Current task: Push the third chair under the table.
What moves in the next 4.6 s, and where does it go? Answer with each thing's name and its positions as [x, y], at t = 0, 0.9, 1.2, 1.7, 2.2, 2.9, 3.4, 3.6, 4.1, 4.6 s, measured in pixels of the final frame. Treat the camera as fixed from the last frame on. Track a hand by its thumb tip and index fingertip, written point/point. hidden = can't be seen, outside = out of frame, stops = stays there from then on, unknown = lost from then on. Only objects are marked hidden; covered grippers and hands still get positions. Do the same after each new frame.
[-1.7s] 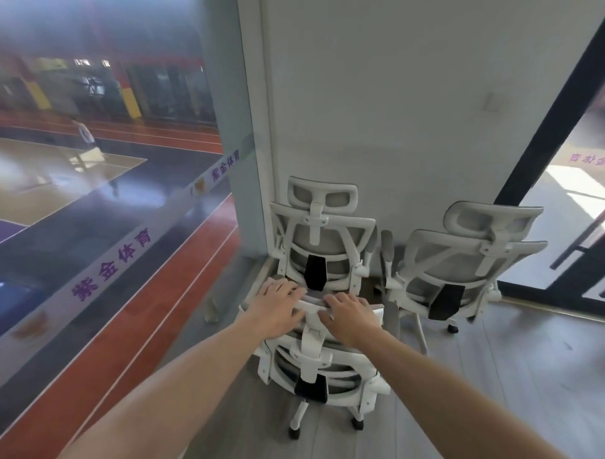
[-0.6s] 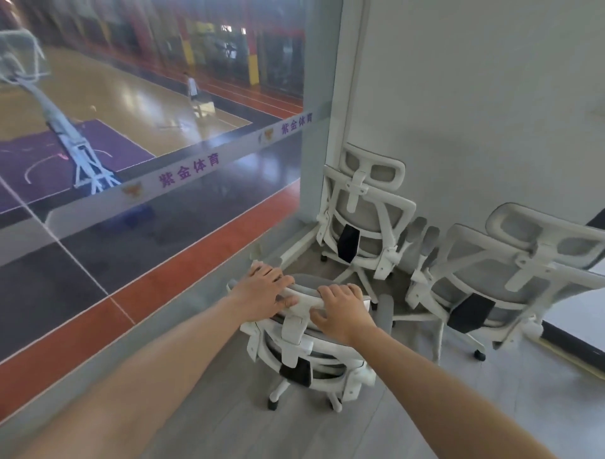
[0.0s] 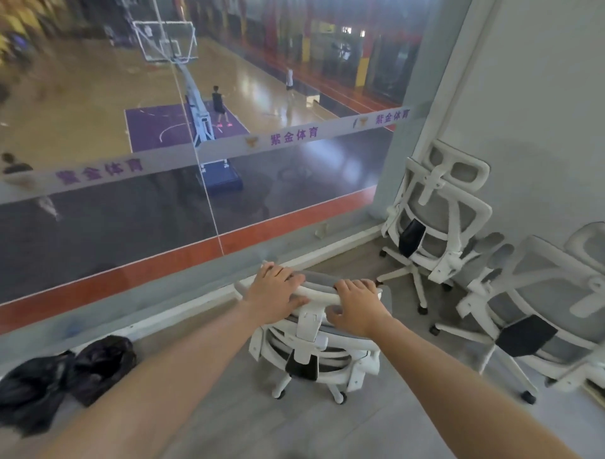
white mesh office chair: [310, 341] outside outside outside outside outside hidden hidden hidden hidden
left hand: [306, 297]/[300, 282] outside outside unknown
right hand: [329, 307]/[335, 295] outside outside unknown

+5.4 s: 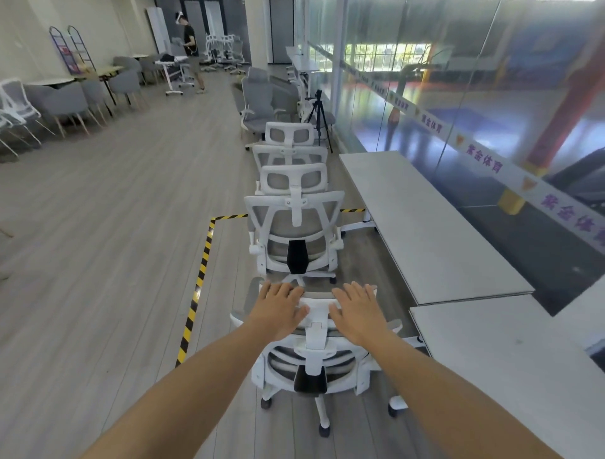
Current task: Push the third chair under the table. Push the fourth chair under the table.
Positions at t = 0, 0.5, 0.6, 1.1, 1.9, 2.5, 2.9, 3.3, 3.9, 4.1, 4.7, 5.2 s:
white mesh office chair: [313, 352] [315, 329] [315, 328] [333, 334] [333, 334] hidden hidden hidden hidden hidden hidden hidden
left hand: [306, 304]/[301, 287] [307, 284]/[307, 262] [310, 285]/[310, 265] [371, 312]/[370, 303] unknown
right hand: [335, 303]/[335, 289] [343, 289]/[342, 266] [345, 290]/[344, 269] [408, 328]/[412, 320] unknown

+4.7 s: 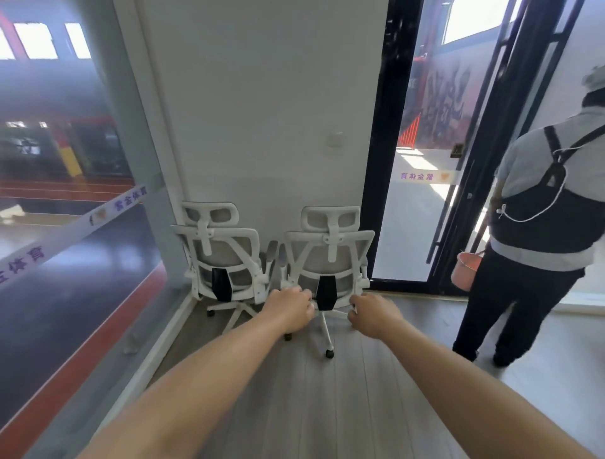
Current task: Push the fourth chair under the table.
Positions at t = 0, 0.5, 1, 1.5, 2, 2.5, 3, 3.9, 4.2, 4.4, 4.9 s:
white mesh office chair: [327, 267] [327, 267] [327, 270] [327, 278] [329, 283] [331, 300] [334, 336] outside outside outside outside
left hand: [309, 301]/[306, 299] [315, 236]/[312, 238] [325, 205]/[323, 207] [327, 206]/[323, 211] [328, 210]/[324, 215] [335, 224]/[330, 229] [344, 258]/[338, 263] [383, 425]/[369, 430] outside outside unknown
right hand: [352, 309]/[354, 308] [344, 240]/[345, 241] [343, 206]/[343, 209] [337, 204]/[338, 211] [339, 210]/[340, 214] [349, 221]/[348, 233] [361, 256]/[360, 263] [405, 389]/[392, 396] outside outside unknown

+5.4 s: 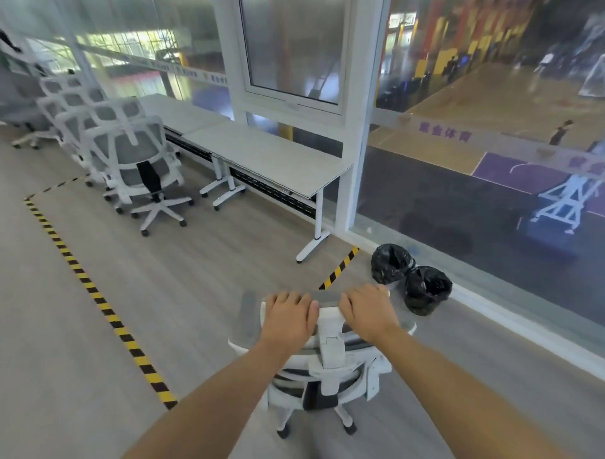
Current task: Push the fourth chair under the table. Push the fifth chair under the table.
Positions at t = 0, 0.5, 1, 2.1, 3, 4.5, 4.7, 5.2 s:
white mesh office chair: [324, 364] [242, 256] [191, 202] [158, 141] [156, 140] hidden hidden hidden
left hand: [308, 298]/[302, 314] [224, 221]/[222, 230] [178, 174]/[177, 182] [146, 120]/[147, 130] [160, 117]/[159, 121] [440, 220]/[436, 223] [506, 257]/[500, 260] outside
right hand: [348, 292]/[356, 311] [252, 212]/[258, 223] [197, 165]/[206, 177] [160, 118]/[168, 128] [171, 117]/[174, 119] [452, 242]/[456, 252] [516, 281]/[524, 296] outside

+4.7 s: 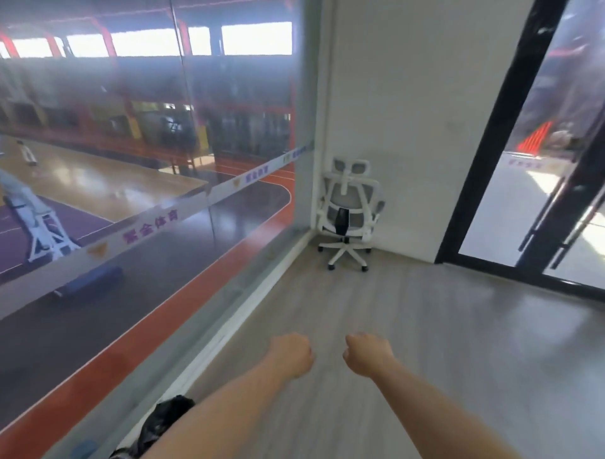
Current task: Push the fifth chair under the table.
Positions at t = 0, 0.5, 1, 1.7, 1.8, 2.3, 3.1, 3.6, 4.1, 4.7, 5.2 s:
white mesh office chair: [347, 208] [347, 208] [347, 208] [347, 208] [347, 208] [347, 208] [348, 208] [352, 215] [351, 223] [356, 231] [373, 246]
left hand: [310, 346]/[299, 350] [377, 266]/[369, 271] [381, 219]/[376, 225] [366, 177]/[363, 181] [363, 173]/[360, 177] [352, 155]/[350, 158] [347, 158]/[346, 163] [352, 167]/[349, 171] [350, 171]/[348, 176] [357, 172]/[354, 177] [375, 181]/[374, 188]
right hand: [347, 348]/[352, 346] [408, 269]/[410, 272] [409, 220]/[410, 225] [384, 179]/[384, 182] [381, 174]/[381, 177] [365, 157]/[365, 160] [355, 156]/[357, 164] [360, 165]/[363, 173] [352, 175]/[361, 179] [356, 173]/[365, 180] [373, 185]/[380, 193]

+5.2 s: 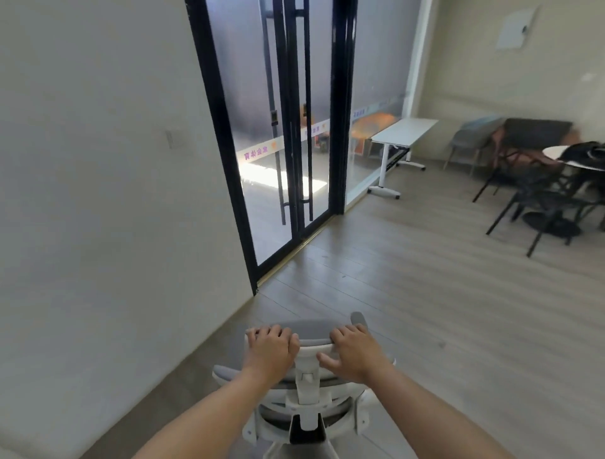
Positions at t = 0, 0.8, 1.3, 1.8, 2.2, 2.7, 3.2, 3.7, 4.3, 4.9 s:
white mesh office chair: [306, 396] [470, 407] [594, 442] outside outside outside hidden hidden hidden hidden
left hand: [292, 335]/[288, 343] [506, 347]/[499, 339] outside outside outside outside unknown
right hand: [317, 353]/[334, 346] [563, 353]/[555, 365] outside outside outside unknown

